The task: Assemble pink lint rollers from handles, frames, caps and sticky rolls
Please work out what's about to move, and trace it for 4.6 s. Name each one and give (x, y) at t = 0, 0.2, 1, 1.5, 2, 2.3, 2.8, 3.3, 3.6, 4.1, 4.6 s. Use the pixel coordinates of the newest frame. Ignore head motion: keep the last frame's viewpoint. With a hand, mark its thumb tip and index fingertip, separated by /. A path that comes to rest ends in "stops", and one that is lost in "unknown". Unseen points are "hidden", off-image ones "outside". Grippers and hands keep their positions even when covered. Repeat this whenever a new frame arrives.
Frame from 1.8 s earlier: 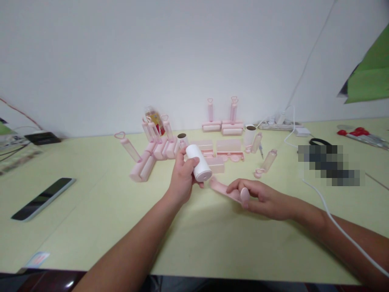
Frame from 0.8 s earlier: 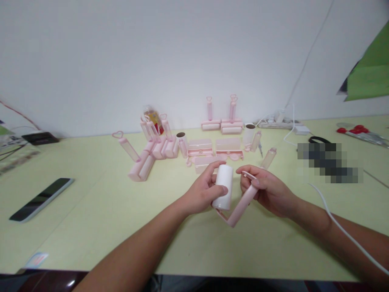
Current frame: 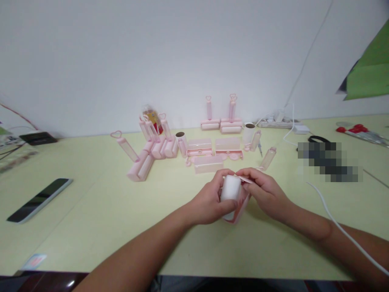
white sticky roll: (230, 195) (228, 191) (227, 197) (226, 197) (227, 197) (226, 195) (224, 191) (229, 189) (228, 188) (219, 182) (215, 192)
pink roller frame: (242, 204) (236, 210) (237, 212) (235, 206) (241, 199) (240, 197) (236, 189) (241, 187) (240, 186) (225, 194) (222, 198)
left hand: (237, 206)/(235, 177) (232, 203)/(235, 177) (238, 215)/(239, 186) (233, 210)/(241, 189) (240, 212)/(225, 196) (240, 208)/(223, 193) (237, 203)/(221, 187) (236, 199)/(227, 184) (235, 198)/(227, 183) (229, 184)/(226, 173) (225, 185)/(221, 174)
right hand: (244, 185)/(236, 179) (241, 187)/(234, 178) (238, 204)/(228, 188) (237, 194)/(238, 191) (238, 200)/(241, 190) (238, 196)/(241, 188) (237, 194)/(239, 187) (233, 195)/(229, 176) (232, 193)/(227, 177) (236, 193)/(232, 171) (265, 159)/(266, 147)

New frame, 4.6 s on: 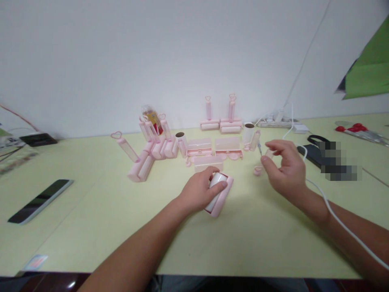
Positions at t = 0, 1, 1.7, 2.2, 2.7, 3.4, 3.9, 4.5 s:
pink roller frame: (222, 198) (214, 214) (214, 214) (214, 214) (214, 214) (214, 214) (214, 214) (217, 201)
translucent pink handle: (269, 155) (269, 155) (228, 184) (208, 163) (224, 186) (226, 195) (225, 194) (238, 166)
pink heart-loop handle cap: (258, 170) (258, 170) (257, 170) (257, 170) (242, 180) (244, 194) (243, 193) (258, 176)
left hand: (225, 185)/(220, 174) (212, 173)/(211, 171) (233, 192)/(231, 170) (214, 173)/(213, 168) (231, 194)/(227, 186) (232, 204)/(223, 198) (233, 202)/(225, 196) (223, 188)/(210, 178)
right hand: (264, 159)/(266, 147) (270, 147)/(279, 133) (243, 180)/(238, 176) (255, 171)/(260, 174) (240, 189)/(236, 181) (240, 203)/(238, 201) (239, 199)/(234, 196) (245, 178)/(241, 173)

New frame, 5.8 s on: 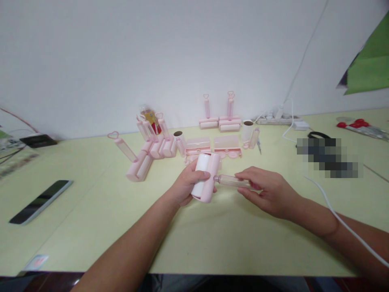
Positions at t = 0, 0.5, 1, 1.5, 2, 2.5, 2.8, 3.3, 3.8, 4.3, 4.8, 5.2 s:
white sticky roll: (201, 174) (203, 173) (206, 175) (209, 177) (222, 178) (221, 181) (221, 183) (224, 170) (225, 171) (224, 172) hidden hidden
pink roller frame: (210, 178) (212, 177) (214, 181) (216, 183) (233, 182) (231, 184) (231, 186) (233, 174) (232, 174) (232, 177) (231, 173) (217, 180)
translucent pink handle: (232, 181) (228, 181) (229, 184) (229, 185) (241, 185) (239, 187) (239, 187) (241, 178) (240, 179) (240, 180) (247, 199) (222, 177)
pink heart-loop handle cap: hidden hidden hidden hidden hidden hidden hidden hidden hidden hidden (270, 216) (228, 170)
translucent roller cover: hidden hidden hidden hidden (210, 162) (209, 163) (209, 167) (211, 162) (215, 166) (223, 172) (222, 167) (191, 167)
left hand: (212, 177)/(212, 165) (214, 176)/(210, 164) (217, 181)/(214, 166) (219, 182)/(215, 169) (210, 167)/(208, 164) (205, 173)/(203, 153) (210, 175)/(204, 166) (210, 166)/(208, 159) (214, 170)/(213, 161) (222, 181)/(220, 167) (231, 192)/(233, 175) (221, 184)/(222, 179)
right hand: (243, 190)/(236, 181) (241, 193)/(231, 179) (241, 194)/(230, 180) (240, 195)/(231, 182) (240, 191)/(245, 193) (241, 191)/(240, 190) (240, 192)/(244, 193) (242, 183)/(241, 180) (241, 184)/(241, 182) (239, 186)/(241, 187) (235, 190)/(236, 194) (239, 182)/(230, 193)

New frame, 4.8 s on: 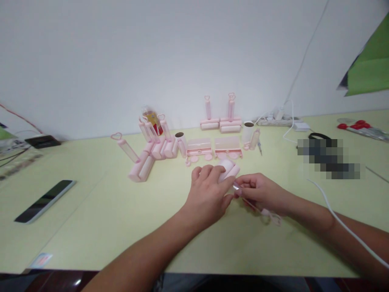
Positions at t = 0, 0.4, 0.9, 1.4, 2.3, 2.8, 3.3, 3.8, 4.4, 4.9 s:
pink roller frame: (232, 174) (219, 181) (153, 160) (153, 166) (150, 167) stops
translucent pink handle: (248, 200) (224, 178) (139, 145) (142, 150) stops
pink heart-loop handle cap: (271, 217) (229, 170) (129, 129) (135, 139) (132, 137) stops
translucent roller cover: (224, 168) (193, 168) (158, 167) stops
translucent pink handle: (255, 140) (255, 140) (255, 140) (255, 140) (255, 140) (255, 140) (258, 135) (263, 139) (253, 158) (257, 156)
left hand: (232, 192)/(234, 176) (223, 184)/(223, 179) (155, 160)/(148, 162) (155, 162)/(147, 166) (176, 150)/(176, 143) (215, 147)/(218, 142) (255, 136)/(258, 128) (261, 134)/(259, 134) (237, 172)/(235, 173) (249, 143)/(243, 141)
right hand: (236, 191)/(237, 194) (240, 183)/(232, 194) (238, 191)/(230, 189) (237, 193)/(230, 190) (234, 195)/(229, 193) (234, 195)/(229, 194) (234, 192)/(229, 191) (245, 165)/(239, 169) (247, 165)/(247, 156) (255, 162)/(255, 155)

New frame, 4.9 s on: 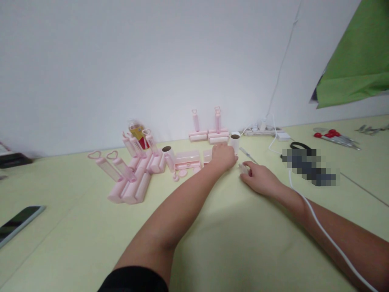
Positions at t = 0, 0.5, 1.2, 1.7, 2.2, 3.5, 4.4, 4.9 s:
translucent pink handle: (244, 170) (243, 172) (225, 202) (225, 207) (225, 208) (233, 200) (225, 209) (218, 217)
pink heart-loop handle cap: (235, 158) (239, 153) (216, 200) (214, 207) (215, 207) (214, 203) (210, 222) (210, 222)
white sticky roll: (234, 143) (234, 143) (234, 143) (234, 143) (234, 143) (234, 146) (204, 185) (194, 181)
left hand: (237, 156)/(231, 153) (237, 150)/(233, 153) (221, 200)/(218, 195) (220, 208)/(221, 211) (223, 207)/(221, 212) (217, 204)/(217, 204) (214, 194)/(207, 177) (202, 184)/(199, 180)
right hand: (243, 174)/(243, 167) (240, 176)/(235, 171) (227, 210)/(222, 205) (227, 215)/(226, 210) (226, 215)/(230, 213) (235, 160)/(234, 151) (217, 175)/(222, 186) (220, 183)/(220, 175)

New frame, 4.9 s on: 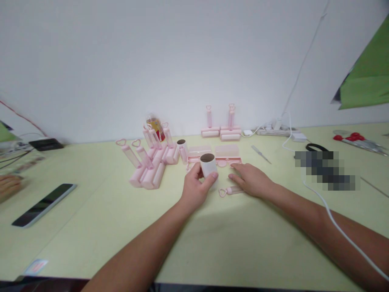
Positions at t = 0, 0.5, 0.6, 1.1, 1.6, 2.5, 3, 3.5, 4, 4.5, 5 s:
white sticky roll: (209, 170) (219, 183) (220, 185) (215, 175) (215, 175) (219, 175) (219, 177) (219, 175) (220, 176) (203, 167) (207, 167)
round pink end cap: (233, 167) (235, 172) (235, 173) (236, 179) (231, 177) (230, 166) (229, 168) (227, 165) (230, 167) (207, 153) (213, 153)
left hand: (216, 174)/(212, 170) (224, 180)/(222, 184) (226, 182)/(225, 184) (222, 179)/(218, 177) (222, 176)/(218, 177) (224, 181)/(222, 174) (226, 184)/(224, 174) (224, 180)/(222, 173) (227, 183)/(224, 172) (206, 165)/(208, 167) (212, 171)/(207, 162)
right hand: (231, 176)/(231, 169) (235, 182)/(232, 179) (236, 184)/(232, 180) (237, 183)/(236, 182) (233, 184)/(228, 175) (234, 169)/(230, 164) (233, 172)/(229, 167) (233, 176)/(235, 161) (234, 182)/(234, 157) (227, 177)/(221, 163) (227, 178)/(223, 172)

